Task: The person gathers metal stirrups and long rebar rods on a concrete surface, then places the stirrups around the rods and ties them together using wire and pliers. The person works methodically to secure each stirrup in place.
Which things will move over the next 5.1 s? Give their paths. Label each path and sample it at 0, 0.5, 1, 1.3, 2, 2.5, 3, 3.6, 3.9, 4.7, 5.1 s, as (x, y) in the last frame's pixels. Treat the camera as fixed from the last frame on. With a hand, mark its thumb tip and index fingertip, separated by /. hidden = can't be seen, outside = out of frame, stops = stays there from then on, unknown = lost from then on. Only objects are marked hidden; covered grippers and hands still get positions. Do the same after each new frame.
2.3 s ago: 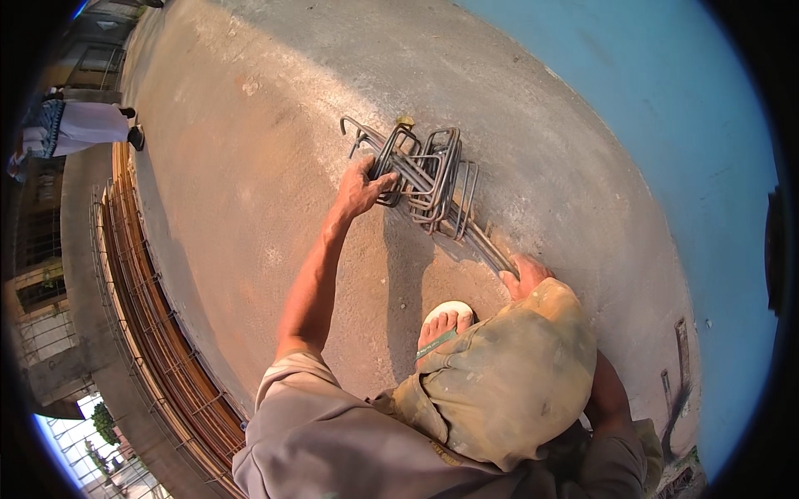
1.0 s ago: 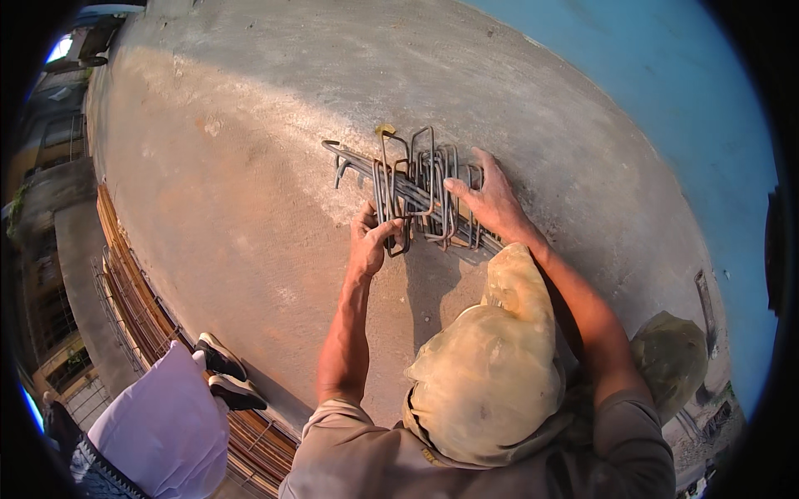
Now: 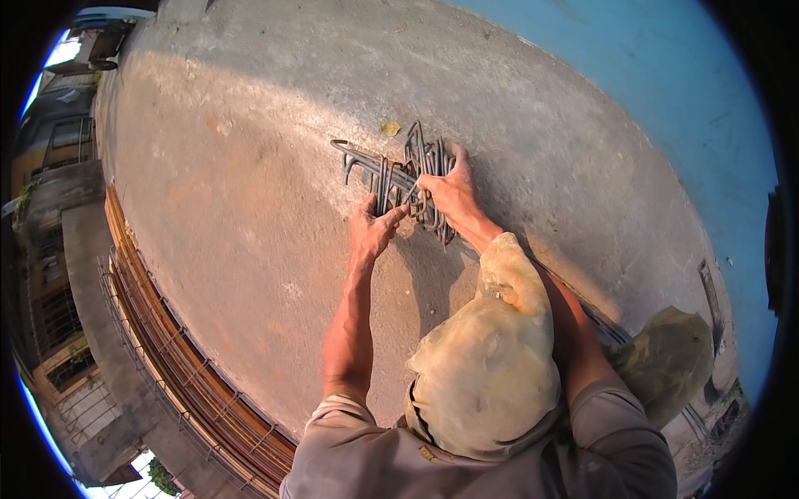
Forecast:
large bunch of steel stirrups: (432, 181) (433, 178) (603, 262) (672, 305) (674, 347) (675, 355) stops
small bunch of steel stirrups: (385, 187) (392, 173) (421, 138) (537, 151) (562, 180) (568, 191) (554, 178) (512, 159) stops
left hand: (401, 207)/(390, 211) (410, 184)/(399, 188) (421, 118)/(406, 132) (537, 130)/(517, 141) (569, 174)/(563, 180) (560, 179)/(561, 191) (549, 168)/(539, 174) (497, 162)/(482, 176) (496, 156)/(486, 169) (497, 155)/(489, 167) (496, 162)/(493, 174)
right hand: (423, 178)/(446, 144) (431, 183)/(452, 155) (606, 260)/(617, 227) (670, 314)/(685, 293) (672, 351)/(689, 336) (681, 352)/(689, 352) (706, 354)/(711, 355) (709, 351)/(711, 350) (708, 348)/(708, 349) (710, 360)/(710, 360) (710, 357)/(710, 358)

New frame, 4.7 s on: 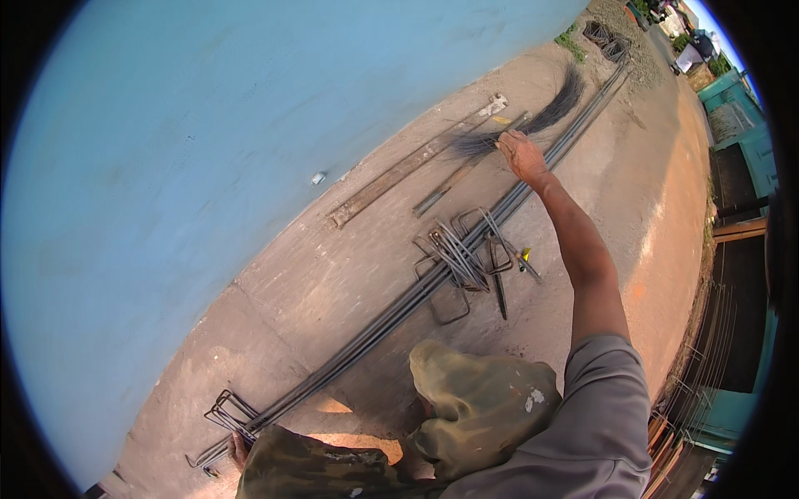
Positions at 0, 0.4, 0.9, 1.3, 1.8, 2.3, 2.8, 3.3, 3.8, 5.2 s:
large bunch of steel stirrups: (459, 257) (459, 257) (459, 257) (459, 257) (459, 257) (459, 257) (459, 257) (459, 257) (459, 257) (541, 172)
thin strand of tie wire: hidden hidden hidden hidden (517, 151) (360, 239) (262, 374) (283, 376) (186, 299) (277, 367)
small yellow tape measure: (524, 258) (524, 258) (524, 258) (524, 258) (524, 258) (524, 258) (524, 258) (524, 258) (516, 267) (571, 289)
left hand: (231, 431)/(240, 435) (234, 434)/(244, 436) (233, 430)/(238, 430) (233, 425)/(237, 425) (233, 424)/(235, 423) (233, 421)/(232, 419) (215, 433)/(212, 409) (257, 389)/(262, 389) (85, 438)/(93, 433) (156, 399)/(165, 407)
right hand: (502, 145)/(504, 142) (497, 144)/(500, 143) (498, 143)/(501, 142) (499, 153)/(501, 145) (515, 160)/(515, 157) (321, 295)/(328, 290) (248, 410)/(254, 402) (272, 401)/(281, 399) (521, 267)/(525, 260) (554, 173)/(561, 157)

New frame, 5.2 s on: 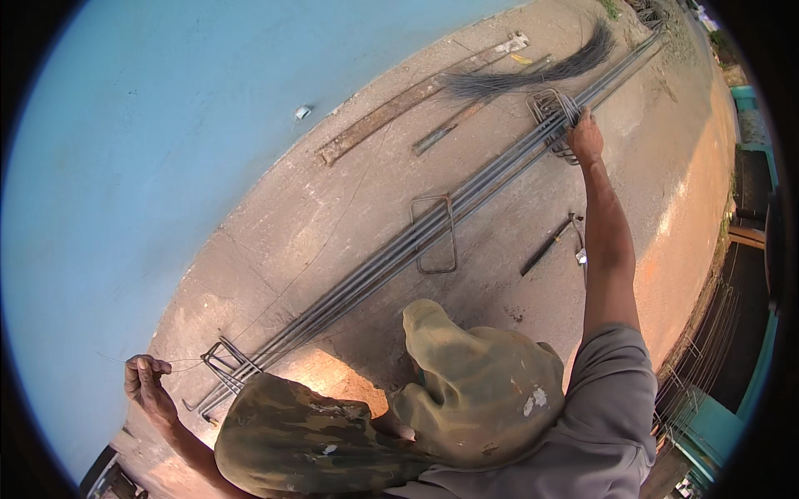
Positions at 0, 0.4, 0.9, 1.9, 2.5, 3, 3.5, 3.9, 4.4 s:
single rectangular steel stirrup: (434, 233) (426, 214) hidden hidden hidden hidden hidden hidden hidden
thin strand of tie wire: (256, 318) (218, 367) (202, 380) (199, 433) (238, 318) (321, 322) (254, 361) (202, 341) (224, 361)
left hand: (139, 361)/(149, 367) (120, 385)/(134, 394) (140, 360)/(151, 364) (177, 424)/(181, 423) (202, 301)/(190, 297) (264, 295)/(251, 282) (215, 331)/(209, 322) (184, 334)/(181, 314) (194, 347)/(199, 337)
right hand: (571, 125)/(580, 110) (453, 220)/(454, 203) (234, 252)/(232, 227) (210, 448)/(228, 437) (253, 338)/(262, 330) (506, 262)/(513, 266) (438, 275)/(451, 264) (206, 355)/(203, 340) (241, 374)/(247, 379)

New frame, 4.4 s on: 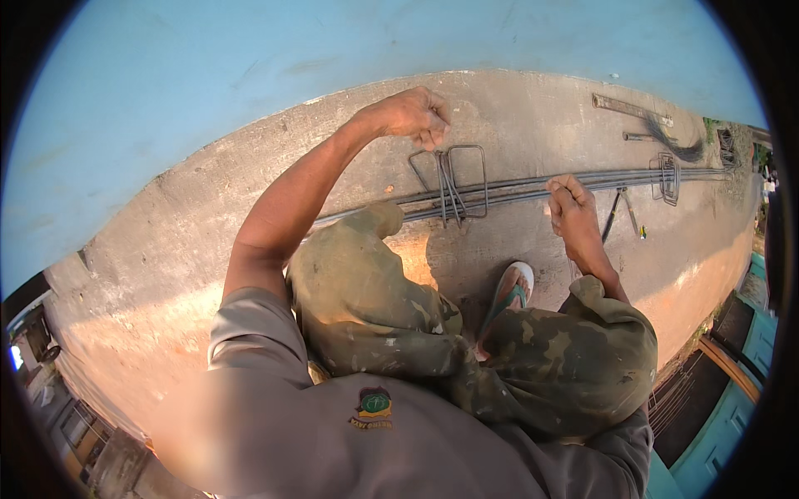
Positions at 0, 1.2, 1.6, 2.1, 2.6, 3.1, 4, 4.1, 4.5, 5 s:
small bunch of steel stirrups: (451, 183) (469, 173) (579, 145) (571, 158) stops
single rectangular steel stirrup: hidden (398, 187) (380, 158) (390, 174) stops
bundle of long hooked rebar rods: (593, 181) (593, 181) (593, 181) (512, 170) (482, 181) (513, 176) (515, 172) (520, 167) (545, 169) (563, 171)
thin strand of tie wire: (512, 162) hidden hidden hidden hidden hidden hidden hidden hidden (578, 219)
left hand: (451, 132)/(448, 129) (395, 176)/(400, 205) (381, 166)/(386, 173) (290, 205)/(277, 202) (280, 222)/(284, 217) (281, 223)/(279, 218) (285, 187)/(271, 183) (276, 205)/(261, 202) (282, 217)/(275, 218) (325, 183)/(318, 164)
right hand: (546, 181)/(543, 190) (484, 187)/(493, 175) (580, 159)/(592, 162) (540, 162)/(541, 161) (484, 184)/(482, 166) (486, 180)/(493, 172) (479, 185)/(485, 174) (473, 174)/(479, 162) (480, 159)/(487, 150) (472, 156)/(475, 143)

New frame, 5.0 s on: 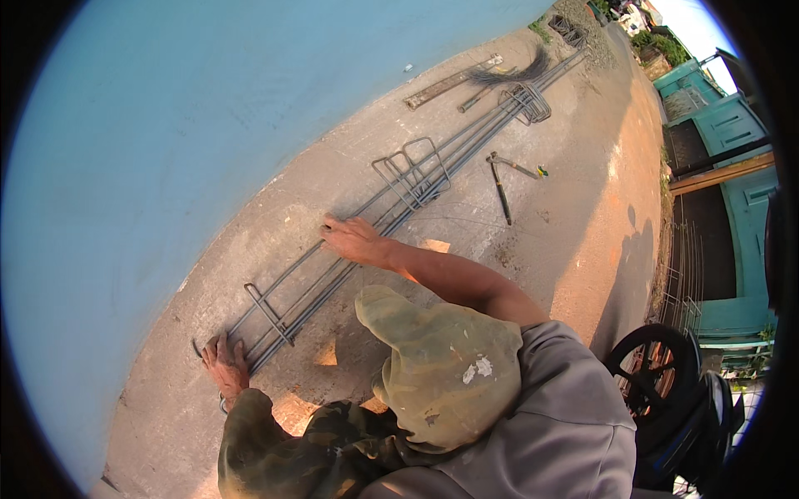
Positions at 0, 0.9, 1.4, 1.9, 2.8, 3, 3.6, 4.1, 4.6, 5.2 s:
bundle of long hooked rebar rods: (406, 200) (421, 181) (376, 228) (367, 240) (374, 246) (377, 239) (396, 219) (406, 212) stops
thin strand of tie wire: (459, 220) (459, 220) hidden hidden hidden hidden (347, 337) (299, 335) (301, 339) (294, 339)
left hand: (236, 345)/(221, 333) (238, 347)/(227, 346) (257, 362)/(242, 356) (282, 363)/(274, 355) (286, 363)/(275, 354) (298, 345)/(288, 346) (301, 346)/(286, 352) (285, 343)/(281, 348) (298, 339)/(290, 355) (284, 334)/(285, 360)
right hand: (331, 245)/(327, 231) (373, 250)/(379, 243) (388, 250)/(384, 240) (361, 279)/(354, 272) (364, 283)/(364, 273) (368, 281)/(366, 271) (355, 347)/(351, 346) (306, 331)/(296, 330) (305, 339)/(301, 339) (304, 342)/(298, 342)

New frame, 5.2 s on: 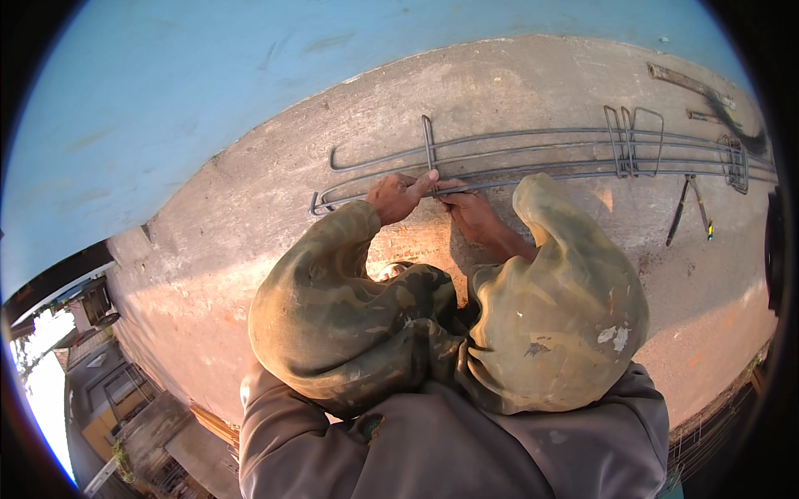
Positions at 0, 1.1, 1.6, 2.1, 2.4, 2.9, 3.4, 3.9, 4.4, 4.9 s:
thin strand of tie wire: (437, 188) (436, 200) (436, 201) (436, 203) (433, 202) (438, 197) (435, 199) (441, 188) (464, 210) (464, 210)
left hand: (433, 177)/(412, 203) (433, 210)/(435, 200) (433, 209)/(432, 203) (430, 207)/(425, 197) (428, 189)/(431, 193) (436, 181)/(434, 187) (429, 213)/(437, 198) (441, 206)/(445, 196) (425, 206)/(421, 194) (417, 207)/(415, 198)
right hand: (441, 199)/(436, 195) (441, 206)/(440, 197) (440, 206)/(443, 204) (442, 203)/(445, 201) (441, 202)/(445, 202) (443, 202)/(446, 202) (444, 203)/(445, 205) (458, 201)/(451, 184) (646, 182)/(662, 181) (678, 206)/(677, 197)

